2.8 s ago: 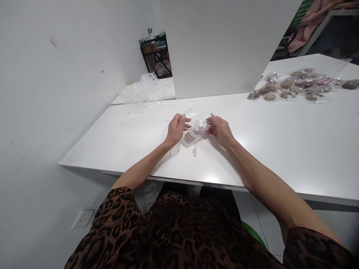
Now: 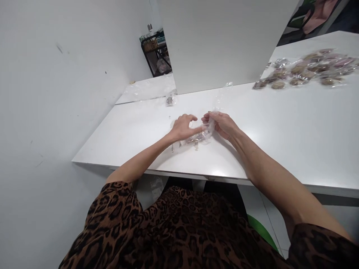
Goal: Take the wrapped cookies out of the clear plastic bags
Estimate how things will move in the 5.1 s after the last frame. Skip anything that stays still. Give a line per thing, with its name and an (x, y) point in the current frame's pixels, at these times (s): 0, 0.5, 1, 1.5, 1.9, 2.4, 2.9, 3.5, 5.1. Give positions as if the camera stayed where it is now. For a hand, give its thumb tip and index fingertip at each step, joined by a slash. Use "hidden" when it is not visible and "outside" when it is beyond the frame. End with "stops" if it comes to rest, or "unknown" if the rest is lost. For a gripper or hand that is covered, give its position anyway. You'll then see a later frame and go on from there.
clear plastic bag: (199, 133) (192, 134) (191, 134) (178, 138) (176, 131) (179, 95) (158, 103) (125, 114) hidden
wrapped golden cookie: hidden (192, 140) (192, 139) (187, 134) (186, 138) (185, 143) (191, 147) stops
wrapped pink cookie: (205, 132) (202, 133) (203, 132) (196, 127) (194, 131) (191, 135) (193, 136) hidden (189, 134)
left hand: (205, 127)/(198, 120) (167, 155)/(173, 151) (190, 129)/(183, 128) (180, 99)/(175, 105) (178, 71)/(175, 84) (147, 42)/(152, 50) unknown
right hand: (205, 112)/(207, 116) (216, 112)/(218, 111) (216, 109)/(216, 109) unknown

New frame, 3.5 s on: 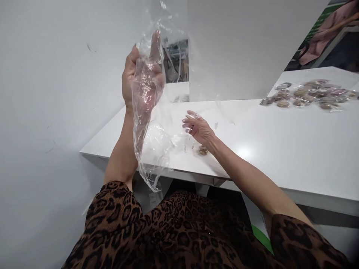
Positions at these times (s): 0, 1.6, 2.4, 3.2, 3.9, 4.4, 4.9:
wrapped golden cookie: (203, 151) (203, 151) (205, 145) (227, 144) (312, 95) (283, 103) (279, 108)
wrapped pink cookie: hidden (202, 137) (216, 125) (234, 137) (315, 88) hidden hidden
right hand: (187, 115)/(189, 113) (209, 122)/(211, 123) (210, 127)/(217, 125) (230, 136)/(236, 129) (303, 83)/(304, 88) (280, 109)/(280, 108) (283, 104)/(288, 104)

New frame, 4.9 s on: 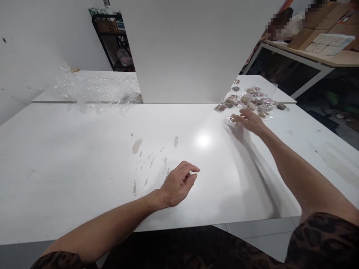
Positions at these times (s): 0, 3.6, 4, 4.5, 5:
clear plastic bag: hidden (131, 121) (127, 123) (155, 122) (167, 142)
left hand: (196, 176)/(200, 173) (197, 177)/(201, 175) (198, 178)/(206, 175) (195, 171)/(199, 170) (169, 138)/(170, 139)
right hand: (236, 116)/(240, 115) (187, 115)/(186, 114) (140, 125)/(131, 118) (158, 125)/(164, 121) (171, 141)/(174, 138)

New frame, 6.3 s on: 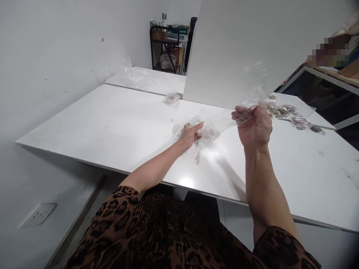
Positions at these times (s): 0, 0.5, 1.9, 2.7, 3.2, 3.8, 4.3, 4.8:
clear plastic bag: (224, 120) (231, 119) (210, 130) (197, 149) (216, 154) (291, 107) hidden (138, 122)
wrapped golden cookie: hidden hidden (189, 144) hidden hidden (202, 152) stops
wrapped dark brown cookie: hidden (226, 136) (204, 136) (210, 145) (213, 151) (207, 137) hidden hidden
left hand: (205, 121)/(193, 120) (213, 125)/(213, 119) (189, 128)/(190, 129) (178, 124)/(189, 124) (201, 93)/(215, 99) outside (193, 92)/(201, 95) (124, 90)/(125, 94)
right hand: (259, 102)/(250, 112) (276, 62)/(265, 81) (225, 112)/(228, 112) (189, 184)/(187, 185) (215, 144)/(214, 145) (220, 141)/(222, 142) (207, 139)/(208, 114) (199, 134)/(199, 128)

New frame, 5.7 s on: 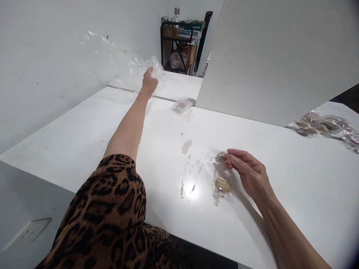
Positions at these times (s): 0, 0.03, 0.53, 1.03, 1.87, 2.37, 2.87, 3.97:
clear plastic bag: (126, 61) (129, 66) (153, 87) stops
wrapped dark brown cookie: (222, 157) (223, 156) (225, 157) (232, 162) (274, 217) stops
clear plastic bag: (183, 105) (183, 105) (189, 103) (199, 117) (219, 181) (213, 201) (215, 190) (217, 222)
wrapped pink cookie: (182, 105) (182, 105) (186, 112) (190, 119) (204, 154) (220, 162) (247, 157) (233, 169)
left hand: (152, 77)/(152, 68) (155, 81)/(153, 73) (186, 99)/(184, 91) (194, 117)/(191, 114) (204, 140)/(213, 139) (233, 173)/(231, 155) (244, 177)/(232, 152) (236, 158)/(239, 167)
right hand: (232, 157)/(229, 152) (233, 157)/(229, 152) (228, 159)/(225, 154) (232, 158)/(229, 150) (278, 225)/(256, 212) (242, 167)/(245, 148) (288, 144)/(280, 154) (255, 166)/(247, 164)

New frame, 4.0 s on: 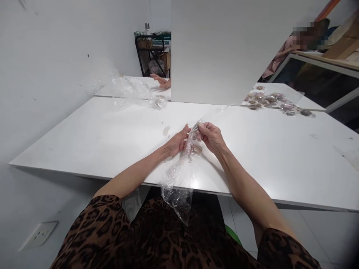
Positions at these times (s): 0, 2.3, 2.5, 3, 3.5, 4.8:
clear plastic bag: (184, 164) (235, 147) (265, 141) (238, 88) (214, 99) (94, 116)
wrapped pink cookie: (195, 134) hidden hidden (210, 153) stops
left hand: (190, 124)/(199, 133) (189, 140)/(188, 129) (186, 139)/(186, 128) (185, 136)/(185, 127) (183, 114)/(182, 105) (111, 116)/(90, 105)
right hand: (199, 125)/(201, 129) (244, 19)/(262, 12) outside unknown

